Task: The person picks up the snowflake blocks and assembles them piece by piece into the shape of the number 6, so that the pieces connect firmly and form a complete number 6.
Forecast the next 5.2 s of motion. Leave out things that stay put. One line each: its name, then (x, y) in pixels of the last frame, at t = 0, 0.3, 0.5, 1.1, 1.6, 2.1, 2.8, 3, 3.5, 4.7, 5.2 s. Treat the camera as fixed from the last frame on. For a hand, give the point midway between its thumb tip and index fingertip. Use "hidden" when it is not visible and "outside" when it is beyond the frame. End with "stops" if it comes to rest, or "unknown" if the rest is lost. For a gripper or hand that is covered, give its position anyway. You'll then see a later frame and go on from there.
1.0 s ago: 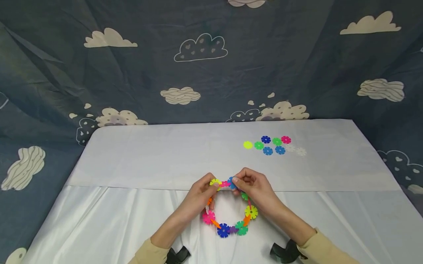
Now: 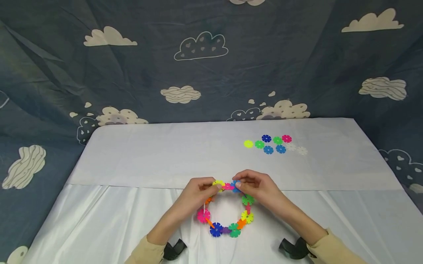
multicolored ring of snowflake blocks: (226, 209) (225, 203) (221, 192) (219, 191) (223, 193) stops
light blue snowflake block: (268, 150) (268, 150) (268, 150) (268, 150) (269, 160) (256, 164) (236, 183) (233, 186) (231, 186) (226, 179) (225, 180)
left hand: (224, 191) (225, 189) (224, 183) (220, 183) (224, 185) (230, 187) (228, 187) (229, 189) (229, 190) (225, 182) (225, 182)
right hand: (240, 180) (254, 170) (267, 158) (274, 149) (272, 157) (263, 163) (240, 181) (238, 183) (234, 183) (285, 148) (284, 153)

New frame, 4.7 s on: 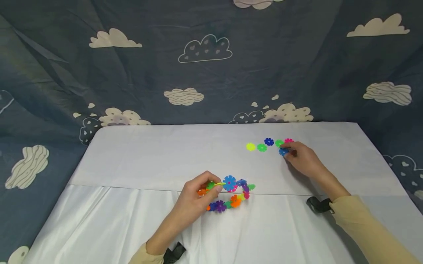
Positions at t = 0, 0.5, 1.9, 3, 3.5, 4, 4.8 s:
multicolored ring of snowflake blocks: (225, 196) (225, 196) (225, 205) (222, 212) (222, 216) (222, 217) (223, 222)
light blue snowflake block: (229, 183) (229, 183) (226, 184) (217, 187) (216, 189) (212, 189) (216, 192)
light blue snowflake block: (284, 152) (283, 156) (233, 180) (222, 177) (221, 180) (216, 180) (221, 184)
yellow snowflake block: (251, 147) (251, 147) (251, 147) (251, 147) (251, 149) (250, 157) (229, 176)
right hand: (288, 152) (287, 157) (238, 177) (260, 149) (256, 148) (254, 156) (235, 174)

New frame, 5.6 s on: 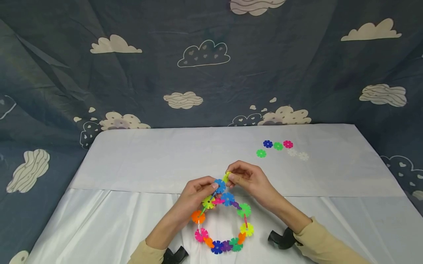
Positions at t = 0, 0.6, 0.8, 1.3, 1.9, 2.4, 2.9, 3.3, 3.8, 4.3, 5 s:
yellow snowflake block: (227, 177) (222, 181) (223, 179) (221, 179) (220, 179) (221, 178) (224, 180) (225, 180) (225, 185) (222, 181) (223, 182)
green snowflake block: (261, 153) (261, 153) (261, 153) (261, 153) (261, 153) (256, 163) (238, 170) (232, 175) (230, 178) (227, 173) (227, 174)
right hand: (234, 175) (229, 180) (230, 177) (261, 159) (266, 154) (262, 161) (245, 167) (238, 171) (234, 175) (243, 166) (273, 143)

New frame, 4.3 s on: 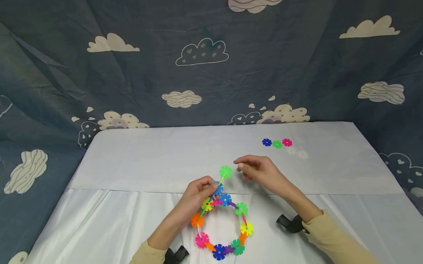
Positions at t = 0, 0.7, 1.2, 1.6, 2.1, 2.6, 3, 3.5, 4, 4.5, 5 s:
dark blue snowflake block: (267, 142) (266, 142) (269, 145) (262, 153) (245, 170) (235, 170) stops
left hand: (224, 188) (224, 178) stops
right hand: (242, 165) (272, 141) (271, 145) (267, 153) (250, 168) (242, 171) (240, 174) (238, 174) (256, 168) (285, 154) (296, 141)

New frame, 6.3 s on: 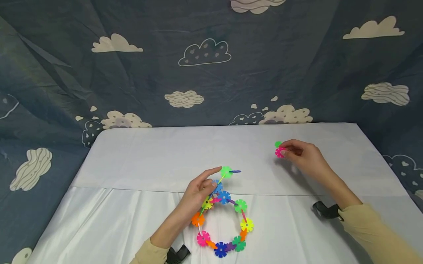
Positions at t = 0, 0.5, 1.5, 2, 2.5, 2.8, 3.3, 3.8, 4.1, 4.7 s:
pink snowflake block: (280, 153) (258, 169) (242, 173) (239, 167) stops
green snowflake block: (278, 144) (278, 144) (278, 144) (278, 144) (278, 144) (278, 144) (278, 144) (279, 146) (278, 149) (259, 163)
right hand: (285, 151) (263, 167) (245, 170) (245, 167) (268, 161) (283, 150) (291, 140) (284, 146) (284, 148) (265, 163)

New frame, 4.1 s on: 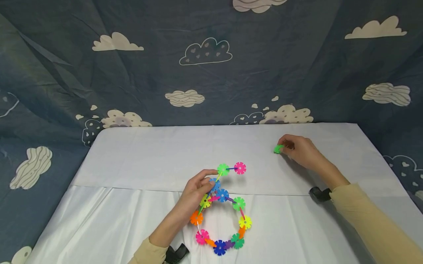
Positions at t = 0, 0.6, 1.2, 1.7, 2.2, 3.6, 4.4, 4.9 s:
multicolored ring of snowflake blocks: (221, 222) (222, 222) (222, 222) (222, 222) (221, 224) (221, 228) (223, 230) (224, 231)
light blue snowflake block: (210, 193) (210, 193) (210, 193) (210, 193) (206, 198) (201, 210) (199, 216) (201, 216)
light blue snowflake block: (215, 185) (215, 185) (215, 185) (214, 185) (210, 191) (203, 200) (200, 206) (202, 207)
yellow snowflake block: (219, 177) (219, 177) (219, 177) (217, 177) (210, 178) (202, 188) (201, 196) (202, 196)
green snowflake block: (223, 170) (223, 169) (223, 169) (221, 169) (213, 171) (204, 179) (203, 185) (204, 186)
dark blue snowflake block: (231, 169) (231, 168) (231, 169) (230, 167) (222, 167) (209, 174) (209, 179) (210, 179)
pink snowflake block: (240, 168) (240, 167) (240, 168) (238, 167) (230, 165) (217, 168) (214, 172) (215, 172)
green snowflake block: (278, 149) (260, 163) (250, 168) (248, 167) (240, 164) (227, 169) (223, 173) (222, 173)
left hand: (223, 177) (222, 173) (222, 173) (221, 173) (221, 171) (218, 169) (219, 173) (220, 173)
right hand: (285, 148) (266, 163) (256, 171) (254, 170) (245, 166) (234, 172) (231, 176) (230, 176)

